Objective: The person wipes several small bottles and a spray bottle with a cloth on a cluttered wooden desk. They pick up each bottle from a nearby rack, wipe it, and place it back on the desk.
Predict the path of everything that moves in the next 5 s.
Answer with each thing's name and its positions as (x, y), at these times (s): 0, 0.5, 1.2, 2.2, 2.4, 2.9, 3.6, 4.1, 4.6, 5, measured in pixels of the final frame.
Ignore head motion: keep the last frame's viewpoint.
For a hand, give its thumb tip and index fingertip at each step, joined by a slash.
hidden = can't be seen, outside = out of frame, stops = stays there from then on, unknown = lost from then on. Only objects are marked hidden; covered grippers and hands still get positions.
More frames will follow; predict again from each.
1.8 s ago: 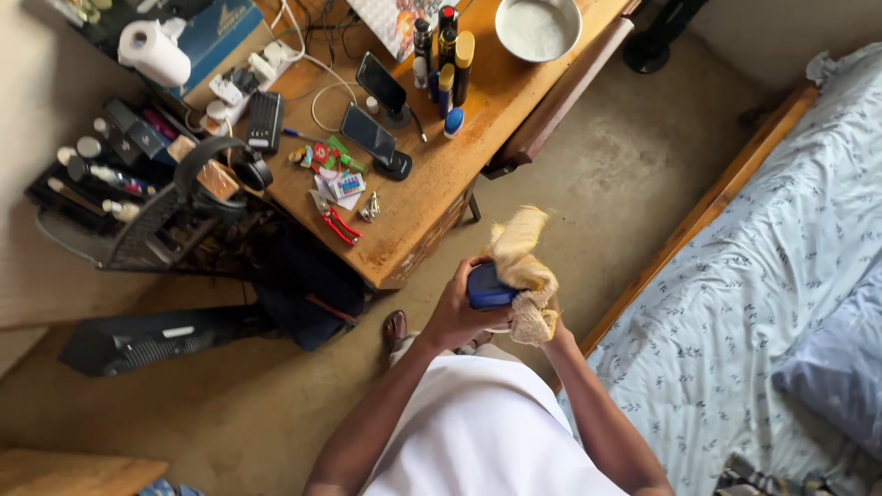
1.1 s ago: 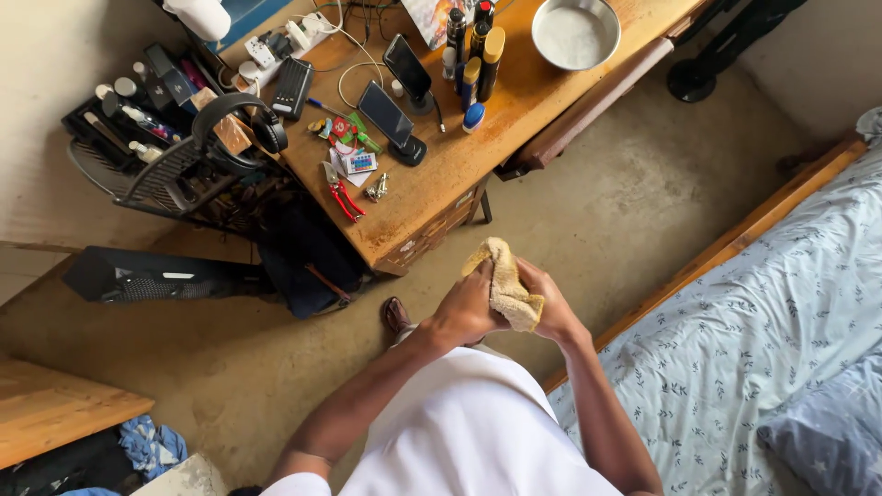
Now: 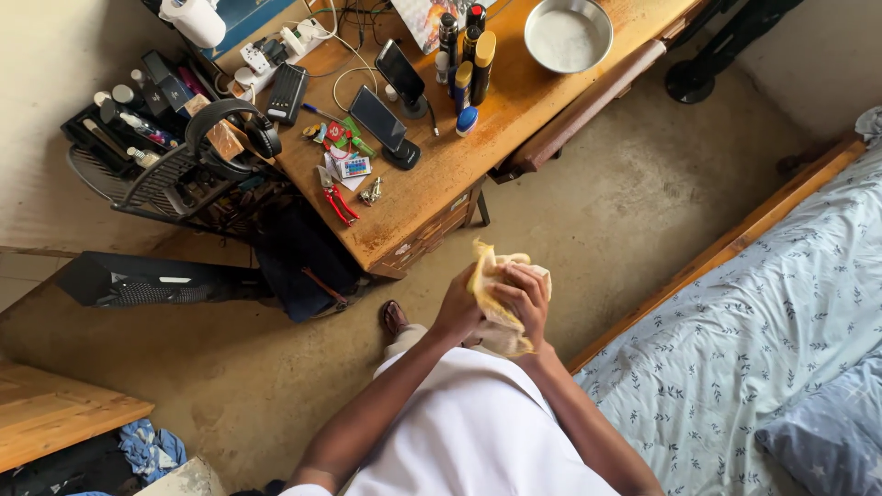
yellowish cleaning cloth: (502, 300) (525, 280) (488, 193) (526, 167) (527, 171) (514, 179) (457, 236) (332, 305) (249, 366) (168, 325)
yellow jar with blue lid: hidden (494, 298) (470, 154) (461, 134) (463, 130) (441, 120) stops
left hand: (497, 280)/(497, 273) (493, 269)/(504, 267) (471, 159)/(462, 157) (473, 150)/(456, 134) (473, 146)/(454, 126) (457, 154)/(434, 139) (418, 253)/(423, 247) (284, 331)/(268, 306) (175, 399)/(158, 385) (148, 372)/(146, 360)
right hand: (490, 302)/(500, 277) (515, 265)/(504, 253) (485, 183)/(491, 172) (550, 152)/(527, 152) (548, 160)/(528, 157) (537, 169)/(516, 163) (490, 212)/(452, 223) (363, 279)/(337, 283) (237, 342)/(224, 350) (166, 295)/(150, 312)

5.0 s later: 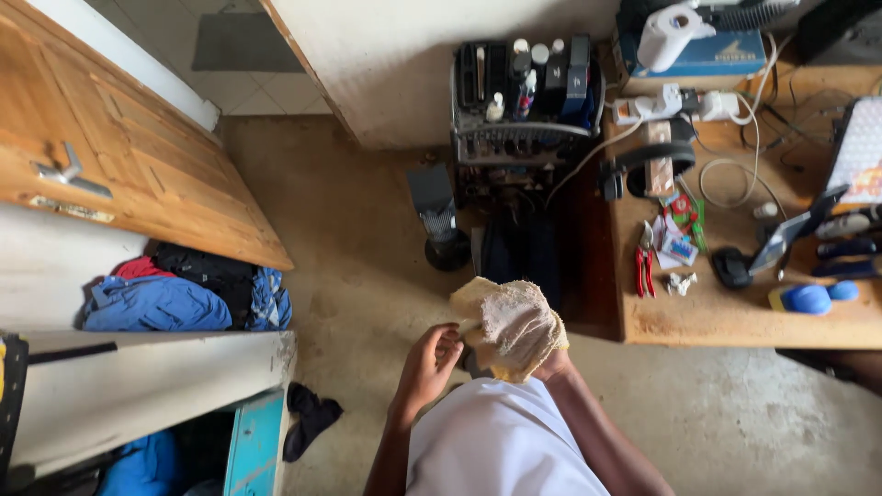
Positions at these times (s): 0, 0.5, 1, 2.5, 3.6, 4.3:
yellowish cleaning cloth: (511, 328) (523, 240) (510, 273) (513, 243) (534, 347) (526, 381)
small white bottle with silver cap: (495, 107) (495, 107) (486, 123) (497, 213) (522, 332) (491, 378)
left hand: (459, 345)/(456, 327) (464, 217)/(463, 211) (490, 128)/(490, 111) (500, 203)/(507, 186) (503, 333)/(524, 305) (526, 369)/(525, 379)
right hand: (533, 306)/(501, 302) (500, 223)/(493, 214) (530, 278)/(519, 264) (522, 238)/(512, 227) (528, 355)/(541, 327) (513, 387)/(533, 374)

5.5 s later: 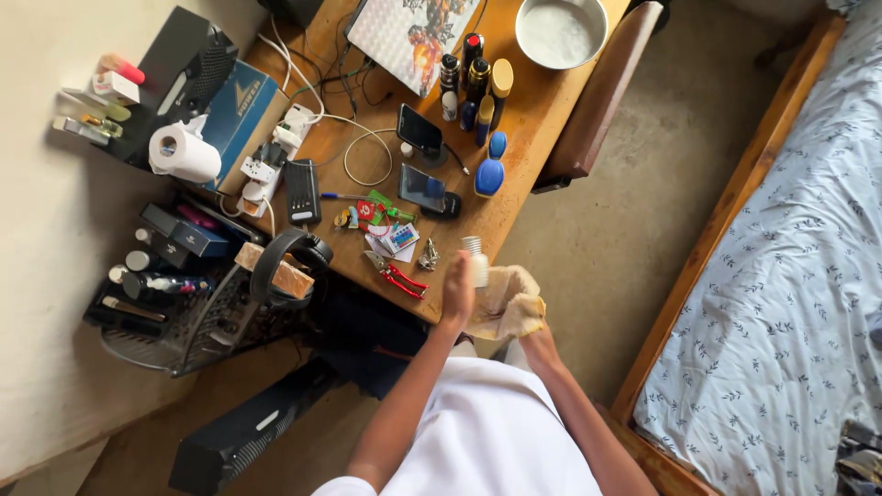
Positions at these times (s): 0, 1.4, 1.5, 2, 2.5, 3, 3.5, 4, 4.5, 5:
yellowish cleaning cloth: (504, 303) (612, 133) (614, 133) (606, 133) (602, 192) (516, 358) outside outside (319, 459) (323, 476)
small white bottle with silver cap: (475, 262) (536, 108) (531, 102) stops
clear spray bottle with colorful label: (175, 285) (175, 285) (175, 285) (175, 285) (175, 285) (175, 285) (175, 285) (175, 285) (175, 285) (183, 306)
left hand: (451, 256)/(472, 261) (541, 119)/(527, 114) (533, 115)/(518, 110) (538, 118)/(515, 110) (556, 199)/(550, 187) (506, 391)/(499, 378) outside outside (245, 478)/(237, 472) (186, 348)/(150, 338)
right hand: (513, 313)/(513, 297) (621, 118)/(605, 119) (623, 121)/(607, 121) (623, 141)/(602, 134) (607, 168)/(572, 175) (508, 323)/(477, 365) (438, 461)/outside (393, 478)/outside (311, 445)/(302, 465) (325, 470)/(319, 449)

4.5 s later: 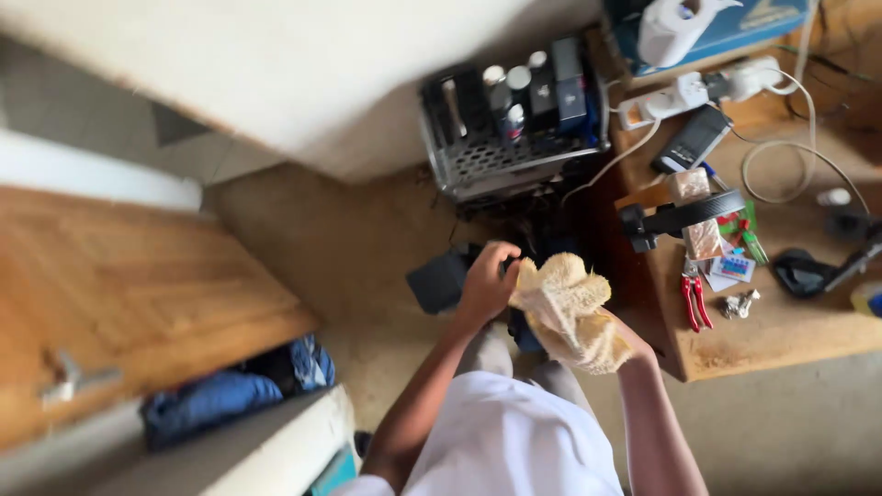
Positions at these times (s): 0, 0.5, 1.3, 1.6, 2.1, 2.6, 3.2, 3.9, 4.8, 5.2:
yellowish cleaning cloth: (569, 311) (542, 321) (533, 319) (545, 313) (545, 303) (541, 292) (541, 293) (543, 324) (496, 490) outside
clear spray bottle with colorful label: (513, 123) (509, 122) (502, 120) (501, 132) (492, 125) (496, 142) (499, 134) (525, 261) outside outside
left hand: (511, 258)/(510, 248) (519, 119)/(516, 83) (494, 113)/(500, 110) (477, 121)/(480, 112) (477, 149)/(478, 138) (477, 160)/(467, 140) (486, 154)/(477, 136) (503, 281)/(495, 257) outside/(523, 485) outside
right hand: (577, 296)/(546, 298) (558, 322)/(545, 299) (556, 319)/(534, 299) (564, 307)/(543, 285) (567, 296)/(542, 276) (563, 293)/(542, 271) (564, 298)/(543, 277) (568, 331)/(549, 311) (526, 482)/(515, 446) outside/(516, 477)

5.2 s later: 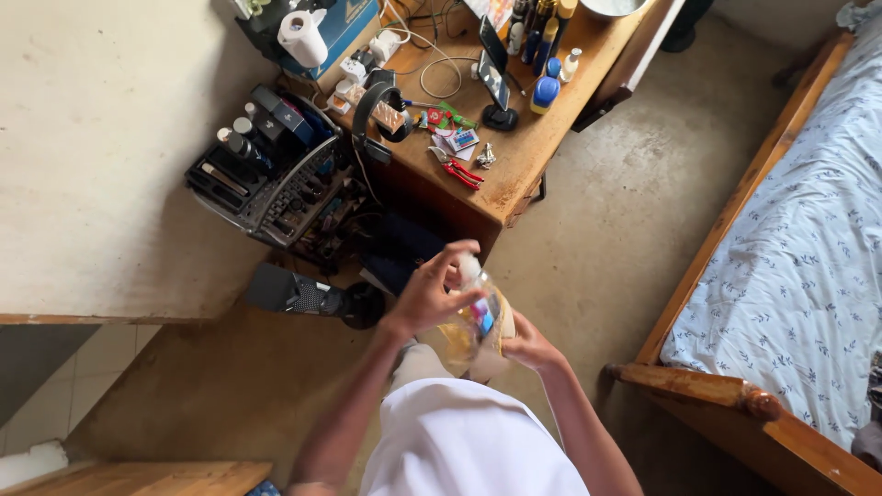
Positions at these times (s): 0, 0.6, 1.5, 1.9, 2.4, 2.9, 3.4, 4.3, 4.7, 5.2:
yellowish cleaning cloth: (478, 338) (500, 288) (471, 285) (457, 289) (455, 294) (474, 304) (470, 287) (436, 303) (433, 305) (439, 323)
clear spray bottle with colorful label: (477, 299) (522, 254) (488, 260) (469, 264) (507, 288) (513, 280) (535, 312) (504, 299) (478, 312) (455, 315)
left hand: (483, 304)/(477, 254) (478, 317)/(463, 289) (444, 308)/(452, 292) (444, 301)/(448, 279) (448, 302)/(463, 302) (493, 343)/(479, 293) (459, 313)/(467, 314) (418, 300)/(440, 283) (434, 305)/(444, 285) (436, 304)/(428, 268)
right hand: (489, 348)/(475, 308) (518, 303)/(515, 278) (482, 302)/(482, 281) (470, 317)/(467, 297) (471, 317)/(472, 282) (475, 310)/(482, 292) (492, 323)/(503, 298) (495, 317)/(488, 280) (457, 343)/(463, 311) (452, 359)/(446, 343)

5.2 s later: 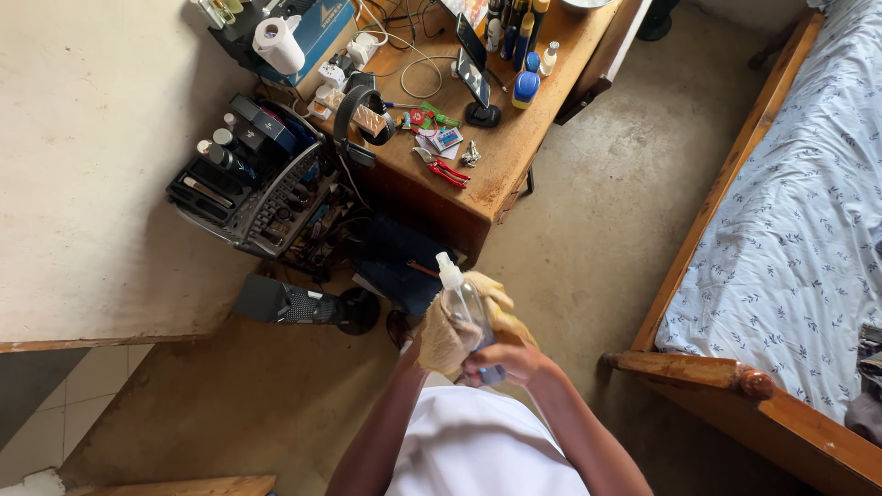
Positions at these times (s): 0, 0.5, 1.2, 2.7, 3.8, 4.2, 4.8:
yellowish cleaning cloth: (452, 328) (437, 299) (442, 297) (511, 200) (501, 107) (549, 92) (540, 37)
clear spray bottle with colorful label: (470, 320) (451, 313) (474, 327) (569, 202) (607, 94) (609, 83) (545, 40)
left hand: (449, 309)/(438, 273) (448, 288)/(440, 266) (453, 297)/(443, 280) (514, 215)/(513, 190) (510, 108)/(499, 99) (558, 87)/(542, 79) (550, 40)/(537, 30)
right hand: (470, 363)/(462, 348) (452, 359)/(450, 329) (473, 350)/(472, 317) (550, 224)/(547, 210) (599, 105)/(608, 102) (601, 91)/(610, 78) (535, 47)/(539, 35)

